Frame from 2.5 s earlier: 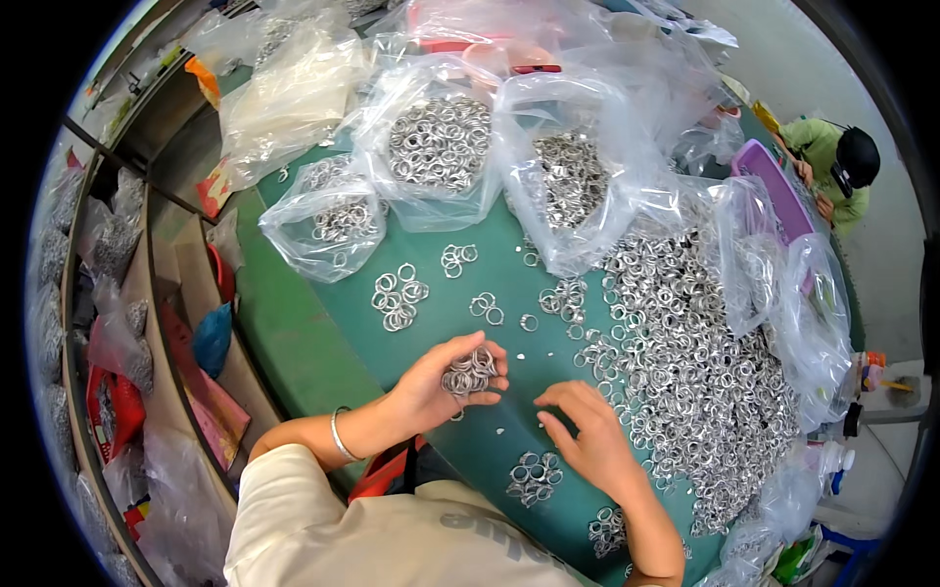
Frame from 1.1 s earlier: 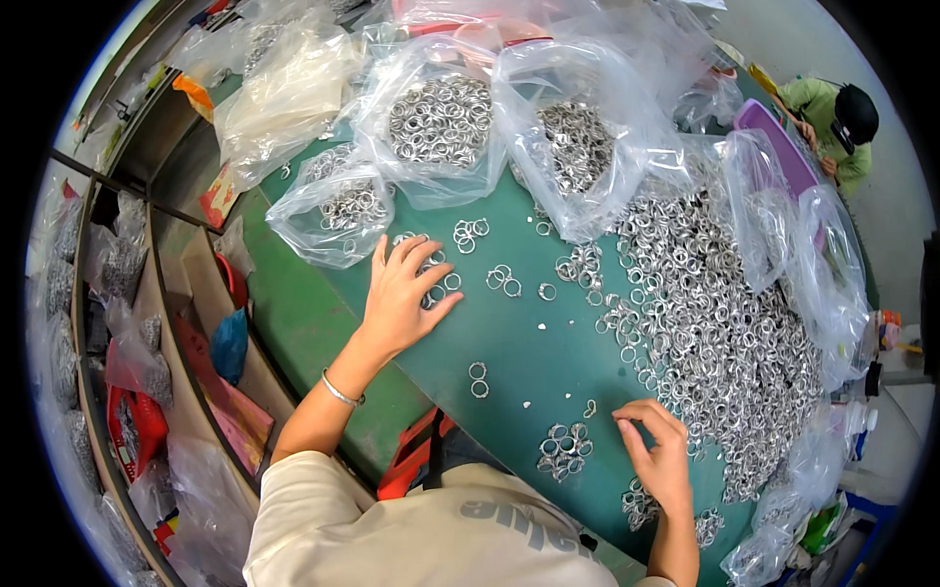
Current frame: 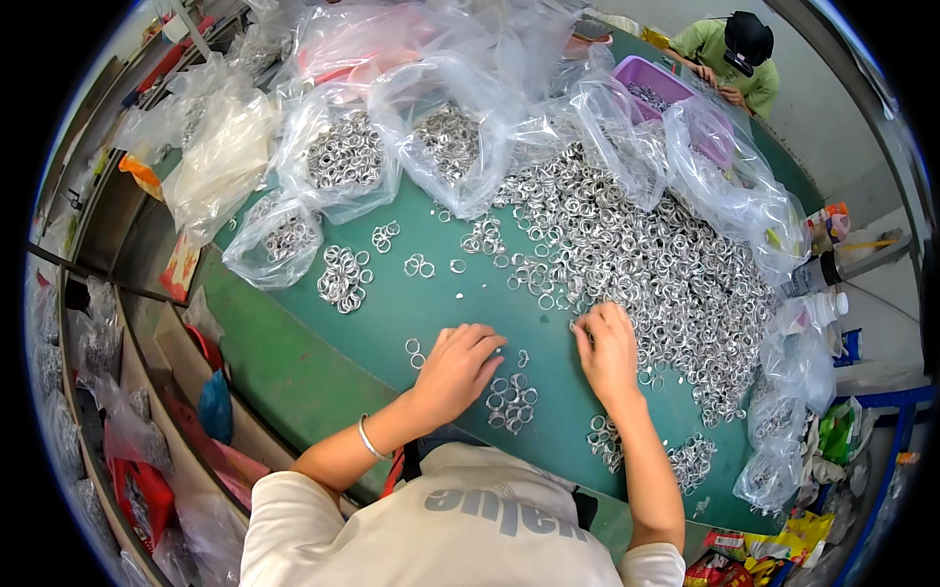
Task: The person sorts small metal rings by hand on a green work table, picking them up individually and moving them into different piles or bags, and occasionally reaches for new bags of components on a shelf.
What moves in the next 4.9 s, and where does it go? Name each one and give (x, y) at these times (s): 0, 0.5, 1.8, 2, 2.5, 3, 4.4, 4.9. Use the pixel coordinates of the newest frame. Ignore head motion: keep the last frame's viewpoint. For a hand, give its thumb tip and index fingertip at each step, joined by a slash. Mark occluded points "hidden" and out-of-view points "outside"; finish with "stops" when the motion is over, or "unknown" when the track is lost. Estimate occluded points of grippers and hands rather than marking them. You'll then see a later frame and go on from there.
silver ring: hidden (575, 332) (567, 373) (540, 372) (529, 362) hidden hidden hidden
left hand: (495, 362)/(503, 343) (538, 311)/(548, 296) (558, 353)/(573, 353) (550, 357)/(566, 364) (541, 343)/(555, 341) (532, 332)/(537, 300) (525, 312)/(523, 294) (512, 330)/(515, 313)
right hand: (577, 330)/(582, 327) (576, 340)/(585, 322) (586, 368)/(590, 362) (595, 343)/(602, 334) (577, 325)/(583, 316) (573, 315)/(575, 301) (580, 290)/(581, 260) (546, 290)/(547, 270)

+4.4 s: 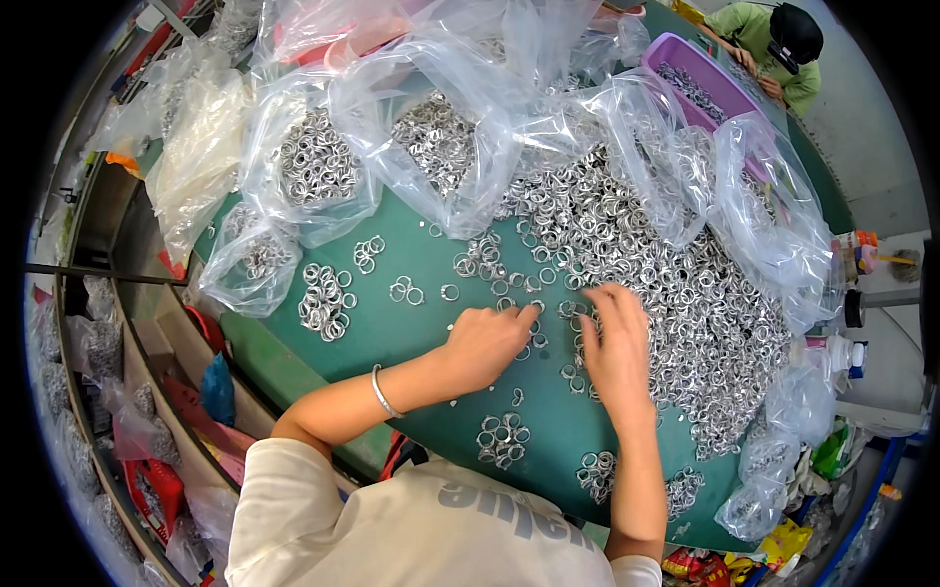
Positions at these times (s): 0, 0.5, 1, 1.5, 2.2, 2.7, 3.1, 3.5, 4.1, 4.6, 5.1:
silver ring: hidden hidden hidden hidden hidden hidden hidden (567, 368) (595, 452) hidden hidden
left hand: (524, 338)/(524, 319) (509, 358)/(513, 341) (493, 287)/(498, 262) (485, 293)/(492, 272) (510, 341)/(519, 320) (519, 367)/(520, 353) (529, 370)/(537, 352) (531, 377)/(537, 360) (562, 469)/(588, 459) (577, 474)/(598, 458) (577, 454)/(597, 440)
right hand: (587, 321)/(591, 290) (549, 319)/(552, 296) (559, 299)/(555, 292) (578, 310)/(577, 298) (559, 356)/(562, 344) (564, 353)/(565, 352) (621, 377)/(621, 391) (565, 376)/(573, 379) (604, 429)/(589, 440) (652, 456)/(638, 454) (632, 474)/(631, 452)

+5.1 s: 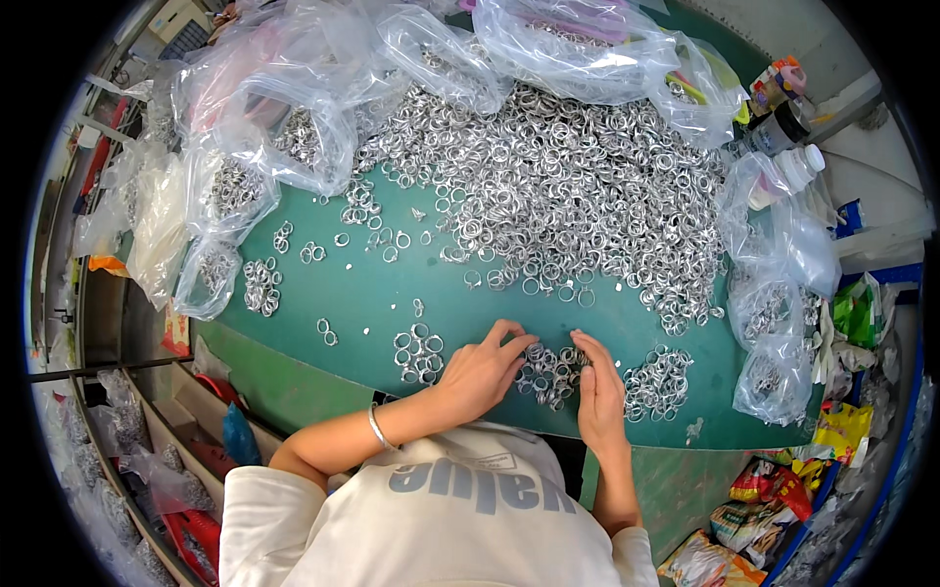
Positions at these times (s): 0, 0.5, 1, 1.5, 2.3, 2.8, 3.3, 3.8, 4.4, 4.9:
left hand: (518, 362)/(533, 340) (568, 358)/(593, 346) (581, 370)/(590, 353) (573, 370)/(582, 359) (475, 252)/(488, 227) (491, 295)/(500, 265) (407, 232)/(422, 211) (483, 270)/(488, 249) (477, 288)/(485, 272) (445, 281)/(449, 260)
right hand: (584, 366)/(575, 342) (604, 373)/(609, 356) (611, 373)/(617, 355) (653, 359)/(661, 348) (475, 328)/(475, 280) (573, 230)/(574, 199) (529, 330)/(520, 298) (502, 304)/(504, 252) (499, 316)/(495, 288) (564, 261)/(562, 248)

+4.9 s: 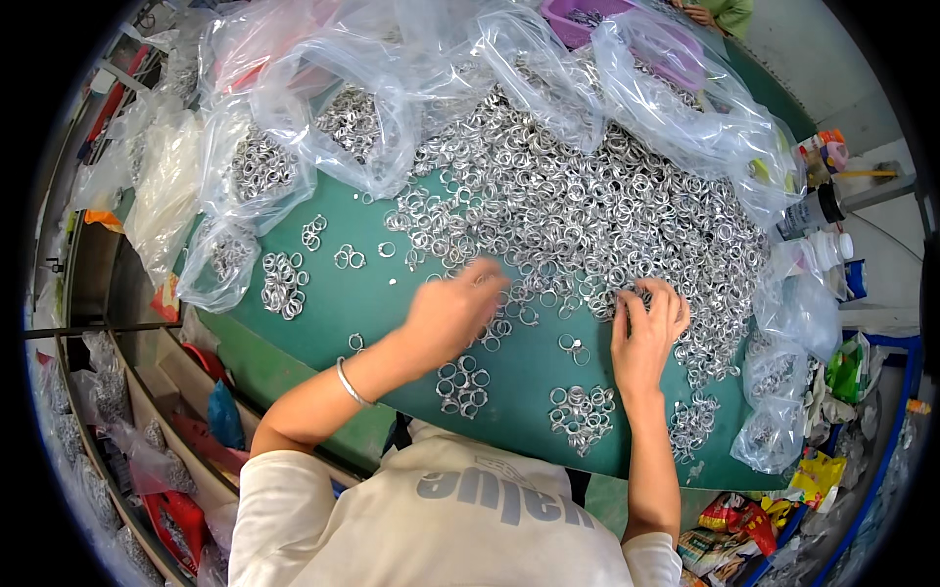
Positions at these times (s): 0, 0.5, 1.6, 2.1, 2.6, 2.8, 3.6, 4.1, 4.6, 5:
left hand: (497, 311)/(505, 290) (475, 271)/(482, 254) (541, 372)/(560, 328) (527, 359)/(533, 344) (399, 170)/(382, 154) (461, 256)/(459, 214) (494, 315)/(499, 304) (514, 284)/(515, 261) (505, 274)/(507, 261) (504, 261)/(502, 256)
right hand: (615, 308)/(617, 296) (622, 298)/(625, 284) (547, 352)/(542, 341) (563, 301)/(569, 275) (563, 307)/(576, 263) (557, 311)/(565, 265) (563, 300)/(555, 280) (554, 285)/(550, 260) (554, 281)/(555, 254) (575, 277)/(580, 269)

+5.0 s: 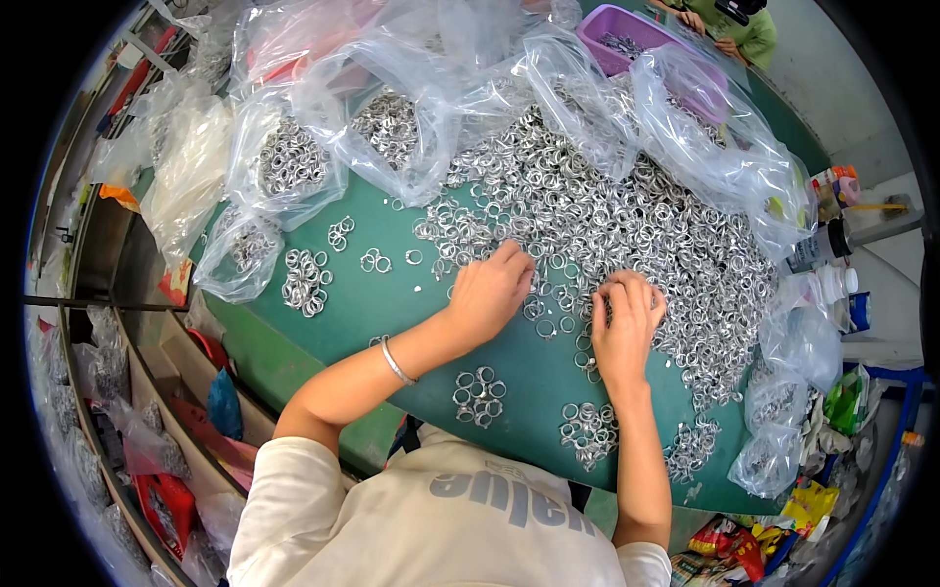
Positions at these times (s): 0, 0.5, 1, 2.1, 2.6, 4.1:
silver ring: hidden (582, 359) (618, 404) hidden hidden hidden
silver ring: hidden hidden hidden (566, 406) (476, 328) hidden
left hand: (527, 277)/(525, 272) (559, 349)/(573, 331) (567, 414)/(585, 399) (550, 416)/(552, 409) (468, 343)/(468, 331) (474, 316)/(474, 298)
right hand: (593, 297)/(598, 291) (588, 376)/(591, 357) (624, 413)/(626, 398) (605, 416)/(607, 401) (610, 405)/(612, 393) (543, 311)/(544, 291)

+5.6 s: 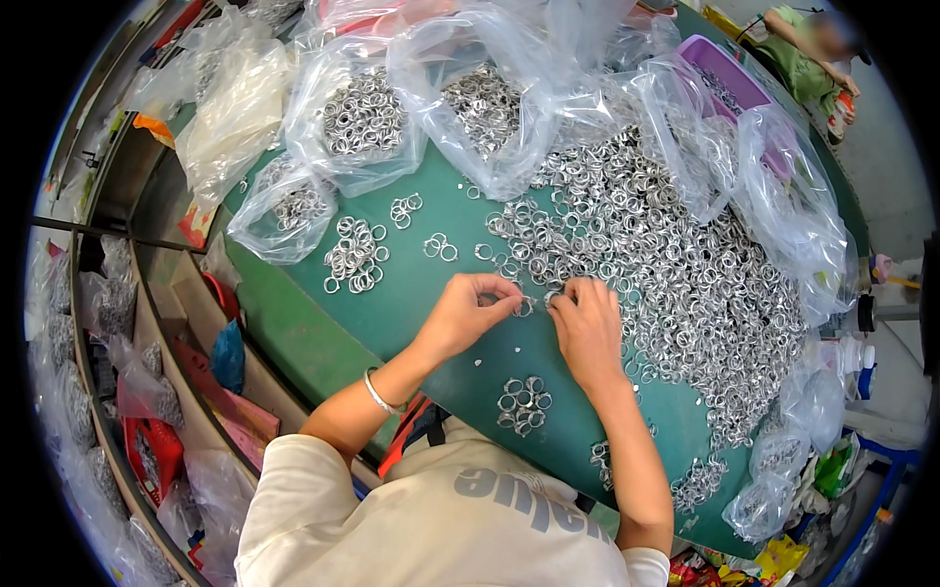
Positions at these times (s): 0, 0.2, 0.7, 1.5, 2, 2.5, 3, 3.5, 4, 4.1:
silver ring: (524, 307) (509, 304) (542, 352) (525, 321) (515, 302) (612, 246) hidden hidden hidden hidden
silver ring: (554, 298) (573, 312) hidden hidden hidden hidden hidden hidden hidden hidden
left hand: (515, 300)/(516, 301) (505, 303)/(510, 299) (535, 353)/(544, 343) (506, 337)/(510, 321) (507, 316)/(512, 299) (611, 244)/(615, 231) (692, 149)/(698, 144) (514, 298)/(520, 268) (511, 264)/(515, 236) (507, 261)/(513, 232)
right hand: (556, 311)/(559, 302) (575, 325)/(577, 316) (570, 368)/(578, 351) (712, 469)/(721, 462) (697, 448)/(705, 437) (668, 445)/(680, 426) (658, 436)/(667, 415) (564, 327)/(572, 274) (606, 288)/(601, 280) (619, 289)/(616, 282)

